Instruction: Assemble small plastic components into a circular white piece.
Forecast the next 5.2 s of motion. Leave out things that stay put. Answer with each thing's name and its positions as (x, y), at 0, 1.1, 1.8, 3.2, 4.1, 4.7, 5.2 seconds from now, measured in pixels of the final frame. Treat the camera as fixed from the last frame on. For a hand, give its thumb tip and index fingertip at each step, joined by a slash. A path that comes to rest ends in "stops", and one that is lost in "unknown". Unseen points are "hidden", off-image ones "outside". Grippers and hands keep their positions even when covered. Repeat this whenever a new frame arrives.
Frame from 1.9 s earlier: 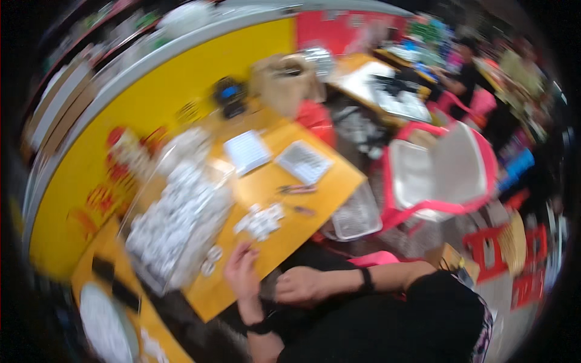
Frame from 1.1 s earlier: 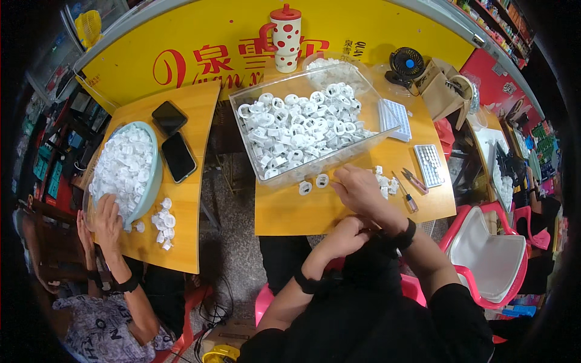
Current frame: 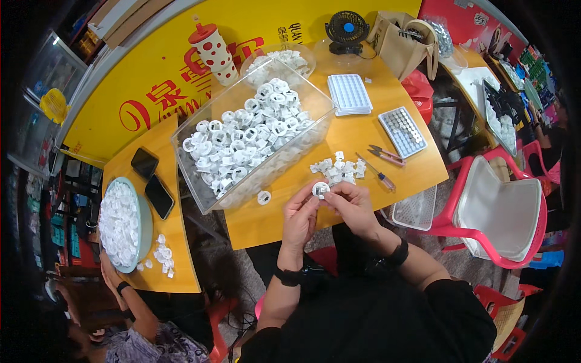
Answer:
left hand: (316, 198)/(317, 179) (317, 201)/(319, 185) (317, 199)/(318, 185) (311, 198)/(314, 184) (316, 202)/(319, 188) stops
right hand: (327, 195)/(326, 199) (328, 200)/(327, 202) (328, 197)/(327, 201) (413, 152)/(416, 149) (328, 197)/(328, 195) (330, 202)/(328, 194) (329, 203)/(325, 196)

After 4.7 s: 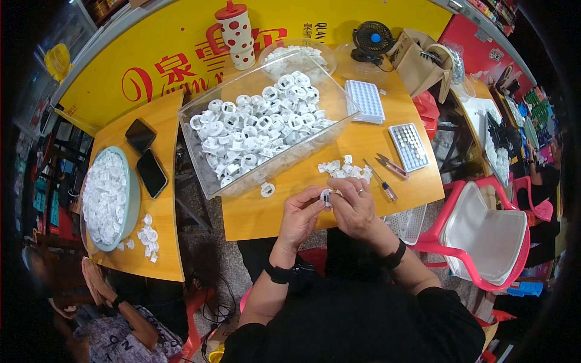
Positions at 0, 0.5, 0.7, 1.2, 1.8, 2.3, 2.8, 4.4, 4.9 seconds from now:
right hand: (335, 204)/(334, 195) (334, 205)/(332, 198) (338, 208)/(331, 198) (410, 174)/(411, 170) (417, 162)/(417, 160) (419, 163)/(420, 161) (343, 204)/(343, 200) (333, 205)/(335, 195) (327, 207)/(331, 202)

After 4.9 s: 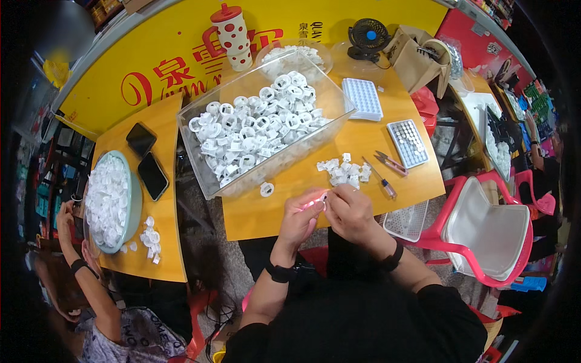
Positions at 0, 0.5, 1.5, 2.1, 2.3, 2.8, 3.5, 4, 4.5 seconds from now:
round white plastic housing: (325, 200) (323, 198) (324, 195) (322, 196) (325, 198) (325, 197) (328, 209) (305, 214) (307, 209)
left hand: (322, 204)/(327, 193) (318, 203)/(324, 189) (316, 197)/(327, 185) (316, 196)/(324, 184) (320, 198)/(328, 188) (320, 199)/(328, 187) (321, 211)/(328, 198) (296, 217)/(305, 203) (298, 213)/(305, 199)
right hand: (326, 206)/(330, 200) (326, 210)/(328, 198) (343, 210)/(345, 198) (340, 210)/(342, 200) (338, 209)/(338, 201) (333, 204)/(335, 198) (368, 193)/(369, 190) (356, 194)/(358, 194) (345, 193)/(348, 190)

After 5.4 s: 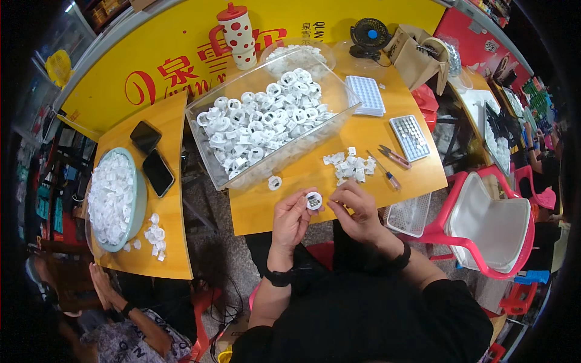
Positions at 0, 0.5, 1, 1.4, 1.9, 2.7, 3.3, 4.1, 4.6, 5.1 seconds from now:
small white plastic cover: hidden hidden hidden hidden (342, 196) (346, 189) (345, 191) (317, 202) stops
right hand: (334, 204)/(335, 200) (337, 206)/(338, 203) (355, 188)/(348, 181) (352, 185)/(347, 178) (335, 201)/(339, 194) (352, 193)/(352, 185) (350, 196)/(350, 187) (324, 210)/(322, 201) (324, 210)/(322, 202) (323, 207)/(323, 196)

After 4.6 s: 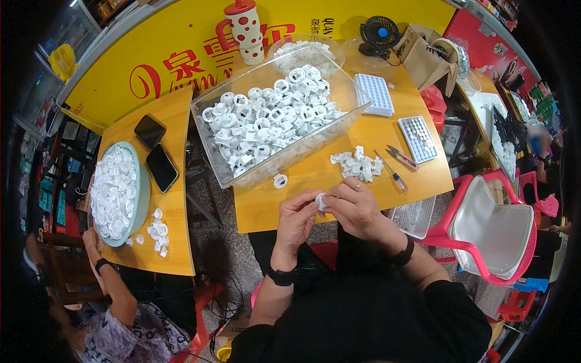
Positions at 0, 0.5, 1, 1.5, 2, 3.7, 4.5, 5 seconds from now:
round white plastic housing: (321, 201) (323, 201) (322, 199) (324, 199) (324, 196) (351, 192) hidden hidden
left hand: (316, 205)/(319, 193) (317, 204)/(321, 193) (318, 202)/(321, 188) (322, 202)/(323, 188) (325, 203)/(325, 187) (328, 206)/(319, 179) (293, 202)/(286, 192) (287, 187)/(286, 185)
right hand: (329, 210)/(327, 202) (328, 207)/(329, 196) (329, 207)/(328, 196) (330, 203)/(328, 198) (330, 199)/(331, 195) (365, 203)/(364, 199) (462, 191)/(463, 186) (380, 202)/(381, 199)

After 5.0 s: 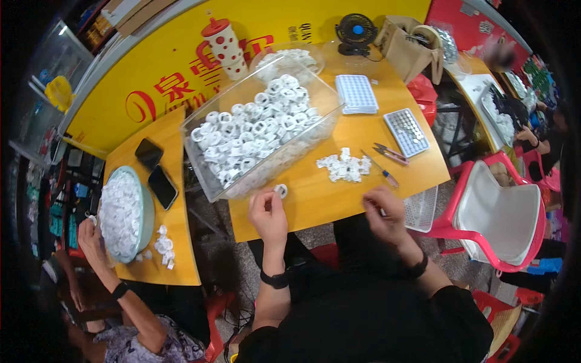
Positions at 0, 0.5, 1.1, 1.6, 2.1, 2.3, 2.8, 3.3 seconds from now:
round white plastic housing: (281, 191) (327, 196) (322, 194) (311, 195) (305, 194) (313, 191) stops
left hand: (279, 194)/(278, 193) (318, 197)/(322, 194) (312, 195)/(318, 188) (309, 199)/(312, 186) (299, 196)/(304, 183) (302, 194)/(307, 182) (301, 193)/(312, 184) (304, 195)/(313, 186)
right hand: (369, 201)/(370, 198) (334, 197)/(334, 194) (329, 200)/(328, 194) (387, 165)/(386, 164) (417, 142)/(421, 144) (420, 143)/(423, 144) (343, 192)/(345, 189) (324, 198)/(320, 193)

